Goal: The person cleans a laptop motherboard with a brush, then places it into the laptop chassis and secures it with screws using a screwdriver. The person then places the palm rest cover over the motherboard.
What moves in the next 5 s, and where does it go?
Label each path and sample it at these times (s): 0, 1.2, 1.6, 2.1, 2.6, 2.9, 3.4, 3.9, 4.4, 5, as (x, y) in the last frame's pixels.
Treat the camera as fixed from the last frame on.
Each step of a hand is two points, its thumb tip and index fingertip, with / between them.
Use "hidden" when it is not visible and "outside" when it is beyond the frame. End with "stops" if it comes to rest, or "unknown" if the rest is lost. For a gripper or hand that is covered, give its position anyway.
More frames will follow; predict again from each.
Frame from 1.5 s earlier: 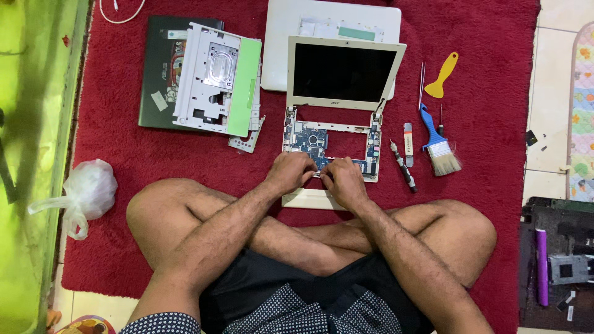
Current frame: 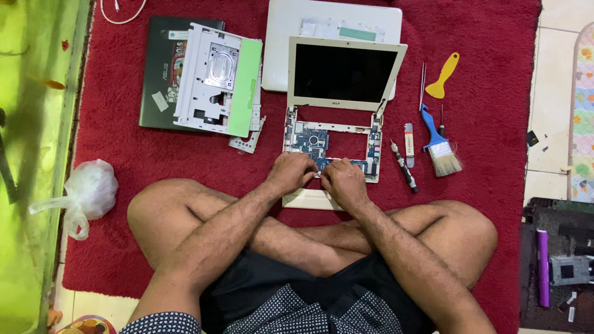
left hand: (314, 173)/(313, 173) (312, 175)/(311, 173) (312, 177)/(311, 173) (298, 147)/(299, 131) (285, 130)/(292, 123) (283, 142)/(284, 138) (288, 147)/(287, 144) (289, 150)/(290, 146) (289, 151)/(287, 146) (292, 144)/(286, 146)
right hand: (321, 178)/(326, 177) (323, 177)/(324, 179) (325, 177)/(325, 177) (323, 169)/(328, 165) (299, 129)/(294, 126) (292, 131)/(289, 130) stops

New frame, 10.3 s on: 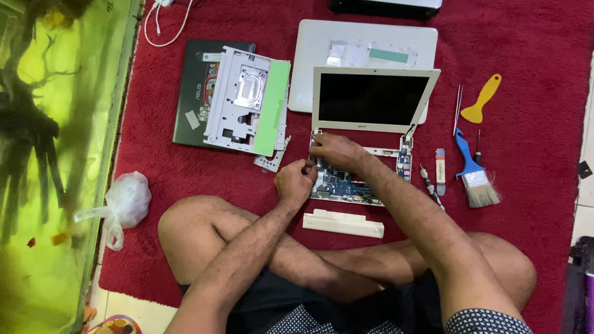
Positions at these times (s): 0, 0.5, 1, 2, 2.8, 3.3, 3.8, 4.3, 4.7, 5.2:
left hand: (315, 169)/(312, 167) (317, 168)/(313, 166) (314, 170)/(312, 167) (314, 175)/(314, 170) (316, 171)/(316, 160) (334, 179)/(327, 157) (338, 188)/(340, 165) (393, 168)/(393, 163) (409, 171)/(400, 167) (403, 167)/(398, 163)
right hand: (315, 153)/(311, 157) (315, 156)/(314, 155) (314, 158)/(314, 158) (315, 159)/(316, 161) (352, 156)/(343, 151) (405, 146)/(410, 128) (397, 162)/(394, 156) (398, 167)/(401, 143) (397, 162)/(397, 151) (399, 162)/(399, 149)

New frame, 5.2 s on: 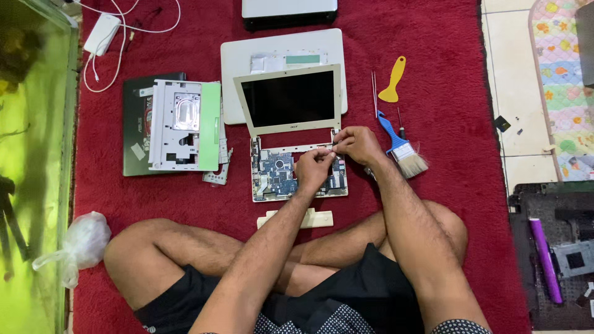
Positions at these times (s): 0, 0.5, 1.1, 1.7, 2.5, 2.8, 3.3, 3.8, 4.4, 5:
left hand: (335, 154)/(331, 152) (335, 165)/(330, 155) (333, 161)/(332, 154) (332, 163)/(328, 153) stops
right hand: (334, 151)/(332, 139) (336, 152)/(333, 138) (337, 155)/(332, 147) (338, 159)/(335, 158) (338, 159)/(336, 157) stops

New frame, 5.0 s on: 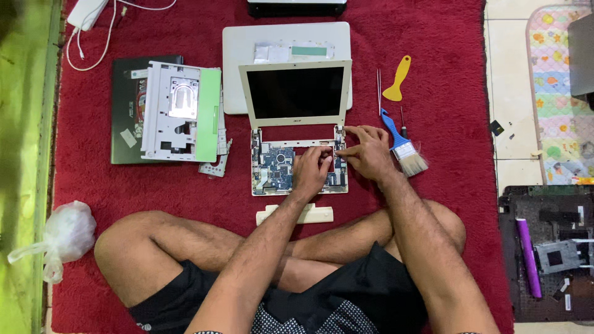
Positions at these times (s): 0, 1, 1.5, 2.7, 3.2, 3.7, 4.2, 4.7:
blue-handled paintbrush: (402, 144) (402, 144) (402, 144) (402, 144) (402, 144) (389, 132) (246, 133) (287, 159)
left hand: (330, 158)/(331, 149) (331, 159)/(332, 150) (331, 158)/(331, 150) (329, 158)/(330, 147) (246, 169)/(249, 153) (256, 166)/(256, 151) (258, 168)/(251, 160) (255, 171)/(253, 158)
right hand: (343, 156)/(338, 152) (338, 155)/(339, 151) (339, 152)/(340, 148) (336, 155)/(338, 152) (340, 152)/(343, 146) (380, 142)/(385, 127) (245, 133)/(247, 126) (278, 166)/(292, 168)

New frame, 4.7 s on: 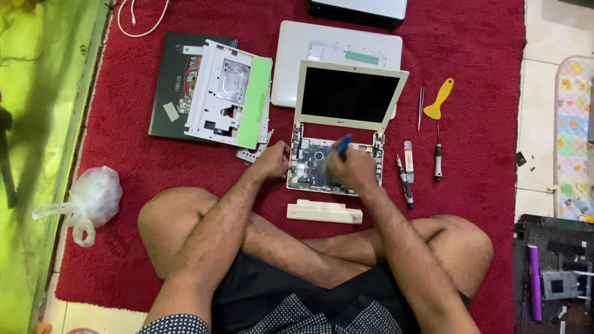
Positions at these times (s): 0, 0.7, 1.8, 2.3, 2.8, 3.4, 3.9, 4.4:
blue-handled paintbrush: (336, 158) (388, 157) (443, 161) stops
left hand: (290, 165)/(289, 152) (288, 162)/(288, 152) (296, 165)/(291, 149) (329, 190)/(327, 186) (334, 189)/(327, 186) (332, 195)/(333, 194) (331, 191)/(338, 184) (292, 128)/(289, 121)
right hand: (323, 163)/(335, 167) (382, 159)/(384, 154) (338, 187)/(341, 184) (341, 193)/(341, 187) (342, 192)/(343, 187) (344, 190)/(345, 186) (368, 163)/(379, 145) (365, 168)/(380, 142)

